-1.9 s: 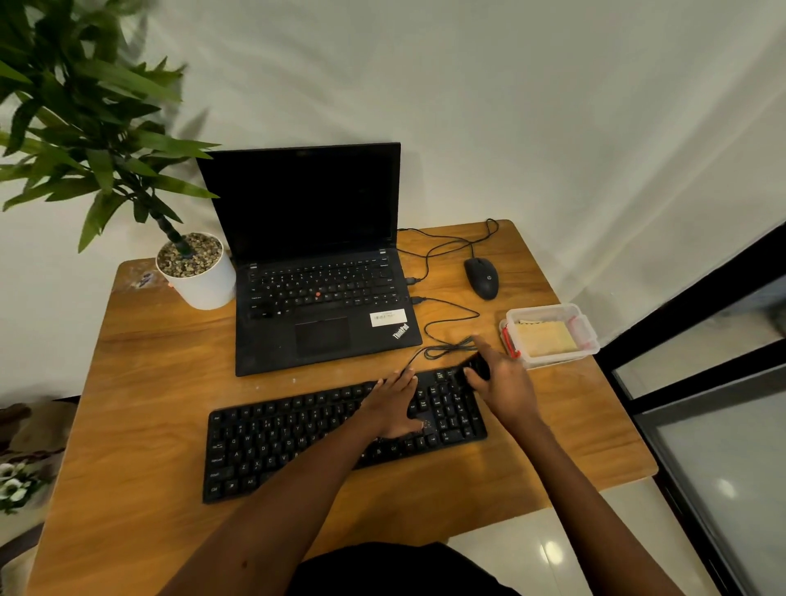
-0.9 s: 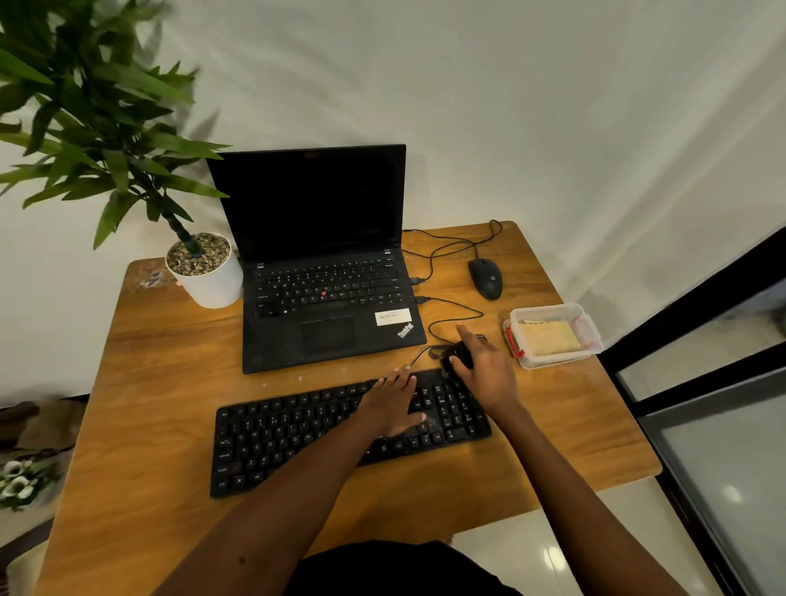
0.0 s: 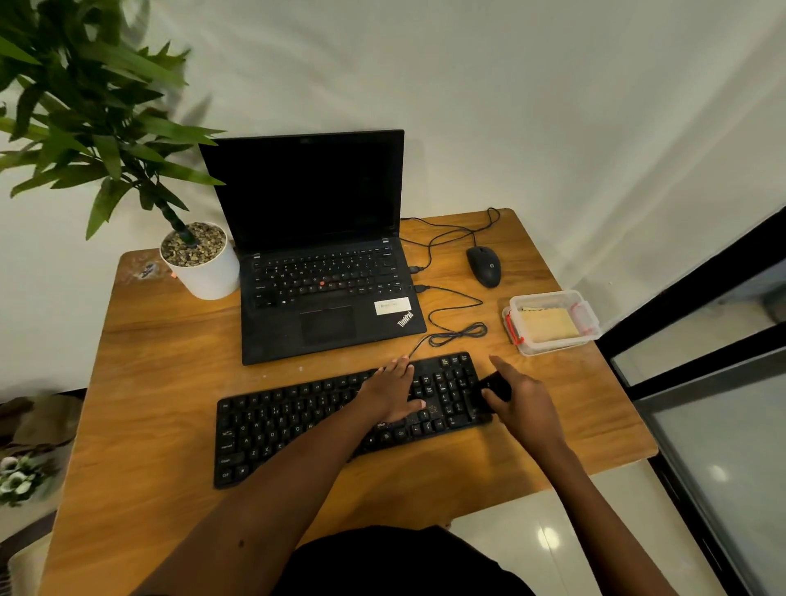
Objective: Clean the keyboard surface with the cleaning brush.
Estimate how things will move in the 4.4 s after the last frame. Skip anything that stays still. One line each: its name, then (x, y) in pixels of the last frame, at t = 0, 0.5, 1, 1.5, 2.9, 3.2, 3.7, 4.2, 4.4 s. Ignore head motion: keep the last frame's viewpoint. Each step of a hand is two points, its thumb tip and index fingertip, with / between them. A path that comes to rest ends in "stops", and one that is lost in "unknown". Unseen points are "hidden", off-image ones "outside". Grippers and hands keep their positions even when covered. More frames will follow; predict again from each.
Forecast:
small black cleaning brush: (493, 388) (477, 411) (484, 403) (454, 356) (470, 409) (482, 408) (464, 379) (458, 386) (464, 420)
left hand: (423, 399)/(409, 359) (421, 403)/(410, 361) (421, 404)/(409, 360) (422, 401)/(411, 358) (419, 405)/(410, 359) (419, 405)/(410, 359) (413, 393)/(411, 360) (385, 391)/(378, 364) (366, 402)/(362, 372)
right hand: (485, 390)/(493, 352) (464, 415)/(468, 373) (471, 403)/(485, 365) (449, 353)/(459, 318) (460, 411)/(470, 367) (469, 407)/(484, 366) (455, 379)/(462, 354) (448, 387)/(454, 361) (456, 415)/(461, 380)

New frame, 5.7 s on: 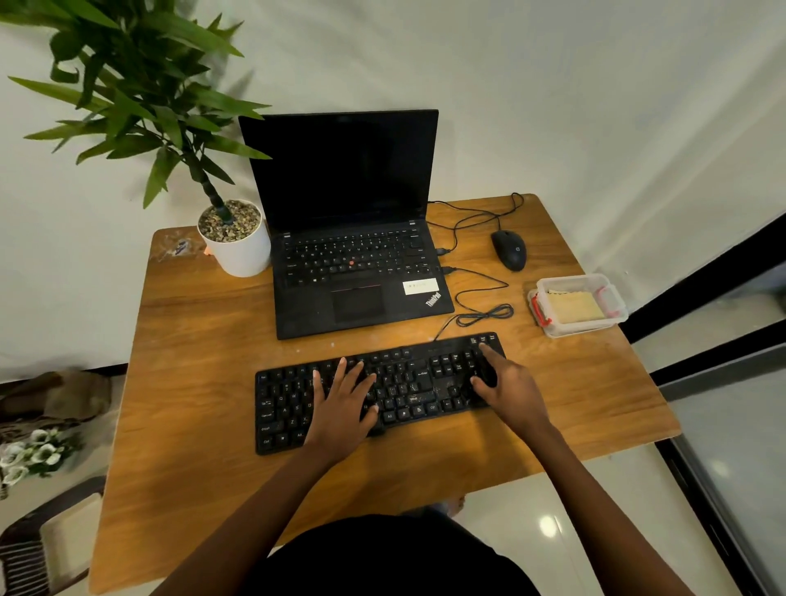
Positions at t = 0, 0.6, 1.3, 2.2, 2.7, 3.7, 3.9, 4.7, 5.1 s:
small black cleaning brush: (485, 375) (505, 376) (501, 381) (454, 367) (458, 362) (469, 392) (472, 374) (494, 391) (509, 383)
left hand: (379, 399)/(372, 366) (404, 413)/(405, 376) (421, 427)/(426, 385) (350, 406)/(333, 365) (358, 410)/(345, 368) (408, 433)/(413, 397) (417, 438)/(424, 402) (430, 456)/(433, 455) (426, 439)/(434, 406)
right hand: (472, 376)/(482, 341) (499, 371)/(511, 339) (492, 377)/(502, 345) (456, 380)/(451, 358) (452, 365)/(469, 351) (463, 386)/(476, 383) (463, 377)/(472, 359) (495, 405)/(488, 378) (505, 392)/(511, 371)

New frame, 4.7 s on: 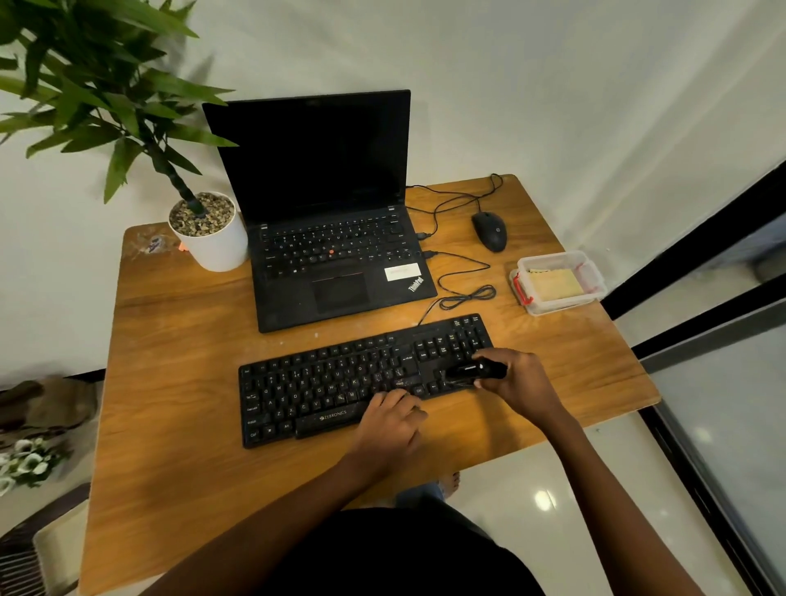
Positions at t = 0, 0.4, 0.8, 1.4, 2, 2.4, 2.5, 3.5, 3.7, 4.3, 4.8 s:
small black cleaning brush: (476, 370) (492, 362) (479, 358) (461, 359) (444, 382) (422, 323) (425, 330) (434, 358) (430, 368) (422, 375) (420, 381)
left hand: (417, 437)/(421, 437) (413, 422)/(419, 389) (406, 431)/(413, 387) (402, 431)/(412, 391) (392, 435)/(408, 393) (381, 424)/(396, 389) (383, 420)/(395, 390) (317, 412)/(297, 366) (301, 418)/(273, 370) (311, 421)/(293, 378) (332, 428)/(332, 401)
right hand: (479, 384)/(471, 358) (488, 371)/(493, 350) (471, 360)/(482, 326) (457, 356)/(469, 320) (438, 378)/(445, 340) (419, 319)/(428, 283) (423, 327)/(430, 292) (428, 363)/(445, 335) (424, 373)/(436, 343) (415, 385)/(425, 354) (412, 390)/(421, 363)

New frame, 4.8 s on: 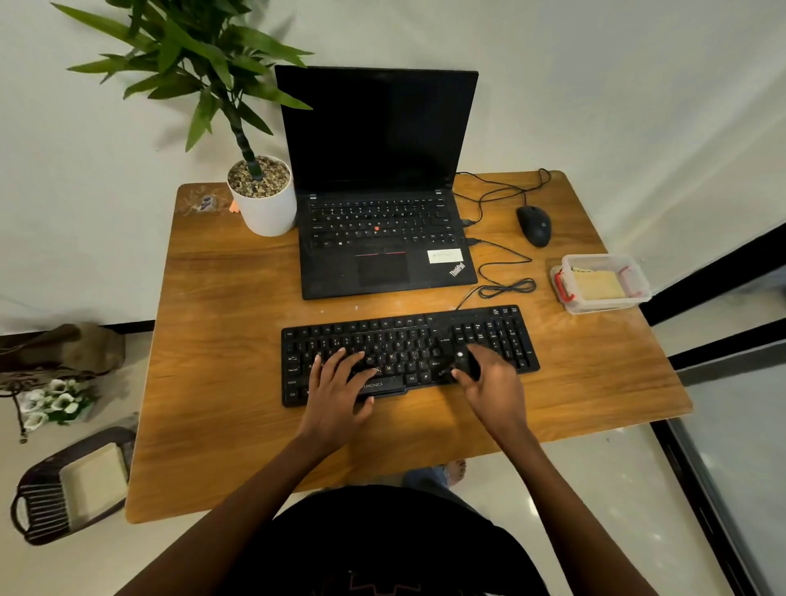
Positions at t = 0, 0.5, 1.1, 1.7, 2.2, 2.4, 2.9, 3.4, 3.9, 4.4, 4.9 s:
small black cleaning brush: (463, 361) (471, 362) (445, 341) (435, 345) (438, 314) (449, 337) (451, 337) (451, 333) (454, 327) (441, 317) (442, 320)
left hand: (371, 397)/(370, 373) (390, 393)/(392, 365) (399, 381)/(400, 350) (400, 381)/(401, 350) (399, 382)/(399, 347) (398, 385)/(400, 347) (398, 389)/(406, 348) (398, 388)/(405, 346) (399, 387)/(403, 343) (390, 388)/(390, 343) (385, 388)/(384, 343)
right hand: (454, 369)/(465, 345) (461, 368)/(478, 344) (441, 343)/(455, 322) (428, 347)/(442, 328) (437, 312)/(452, 294) (440, 340)/(456, 317) (443, 336)/(462, 317) (443, 333)/(462, 318) (446, 324)/(465, 312) (435, 312)/(448, 305) (436, 319)/(450, 310)

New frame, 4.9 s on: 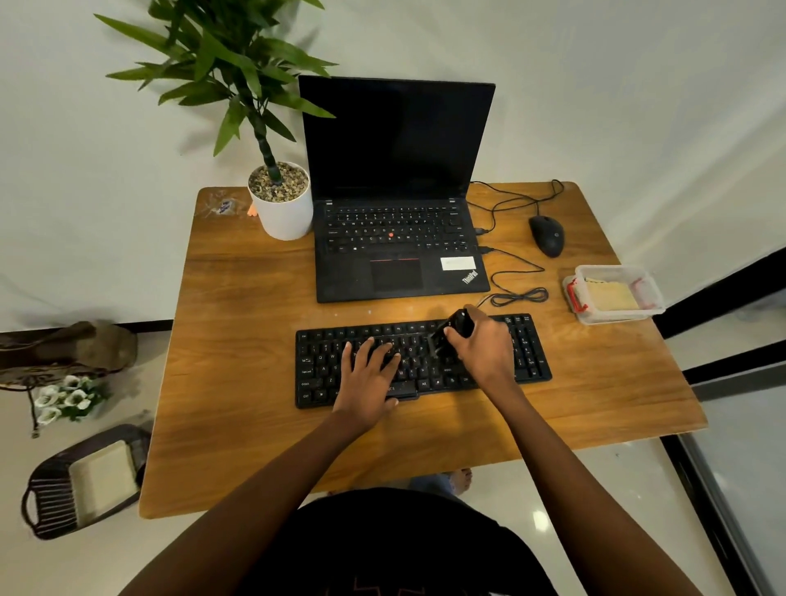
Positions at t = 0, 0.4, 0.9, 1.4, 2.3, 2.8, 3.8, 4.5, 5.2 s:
small black cleaning brush: (454, 327) (445, 343) (452, 347) (443, 313) (440, 356) (447, 380) (448, 401) (419, 405) (418, 340)
left hand: (396, 393)/(396, 348) (395, 395)/(394, 348) (397, 394)/(394, 346) (396, 396)/(394, 346) (396, 395)/(395, 343) (396, 396)/(395, 343) (396, 395)/(391, 343) (396, 396)/(390, 341) (380, 399)/(364, 341)
right hand: (448, 326)/(463, 317) (435, 342)/(448, 315) (441, 345)/(458, 319) (440, 310)/(460, 291) (430, 354)/(446, 321) (431, 380)/(450, 347) (445, 427)/(449, 391) (426, 429)/(419, 398) (409, 340)/(419, 304)

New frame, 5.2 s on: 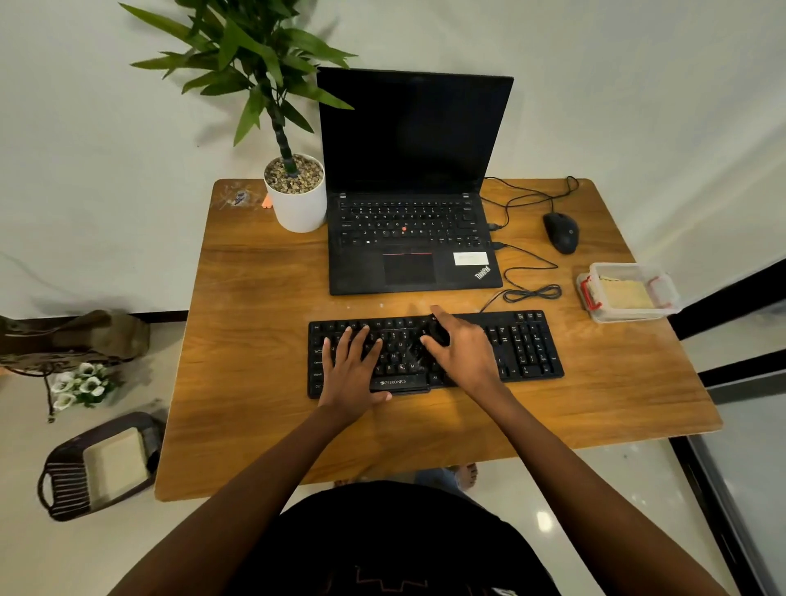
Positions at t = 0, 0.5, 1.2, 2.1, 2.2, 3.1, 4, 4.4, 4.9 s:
small black cleaning brush: (432, 333) (437, 330) (438, 318) (425, 341) (430, 319) (419, 335) (411, 320) stops
right hand: (424, 332)/(434, 297) (431, 328)/(442, 294) (434, 315)/(452, 289) (415, 339)/(427, 320) (422, 319)/(435, 306) (412, 339)/(421, 331) (406, 320)/(418, 307) (407, 313)/(419, 298) (409, 316)/(422, 305)

